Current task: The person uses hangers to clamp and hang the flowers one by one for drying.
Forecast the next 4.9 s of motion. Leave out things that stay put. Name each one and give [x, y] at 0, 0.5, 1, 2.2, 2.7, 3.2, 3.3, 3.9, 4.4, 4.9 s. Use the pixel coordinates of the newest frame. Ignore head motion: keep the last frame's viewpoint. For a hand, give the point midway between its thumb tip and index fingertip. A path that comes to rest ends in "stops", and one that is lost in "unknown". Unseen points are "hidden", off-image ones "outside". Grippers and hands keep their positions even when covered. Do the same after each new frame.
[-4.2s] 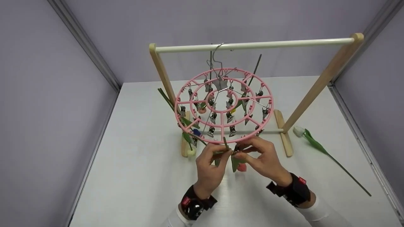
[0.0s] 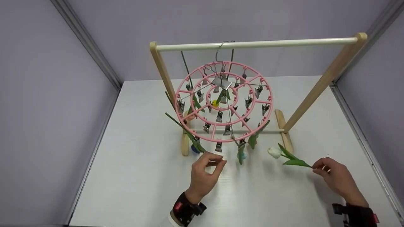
pale blue-white tulip: [308, 166] [288, 172] [263, 177] [244, 179] [230, 173] [228, 174] [226, 174] [220, 177] [210, 172] [204, 167]
left hand: [225, 159] [231, 162] [245, 174] [242, 178] [232, 172] [232, 173] [235, 173] [241, 174] [228, 168] [215, 165]
right hand: [312, 168] [293, 173] [270, 178] [254, 179] [264, 175] [257, 175] [256, 174] [248, 175] [246, 165] [234, 157]

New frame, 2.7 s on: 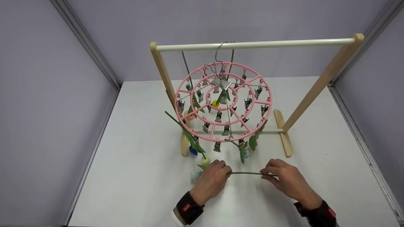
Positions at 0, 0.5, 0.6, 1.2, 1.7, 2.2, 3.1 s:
pale blue-white tulip: [229, 173] [226, 174] [225, 174] [218, 177] [209, 171] [203, 167] [204, 159]
left hand: [230, 172] [230, 173] [233, 173] [239, 174] [227, 168] [213, 164] [209, 151]
right hand: [262, 175] [256, 175] [254, 175] [247, 175] [245, 165] [232, 157] [214, 145]

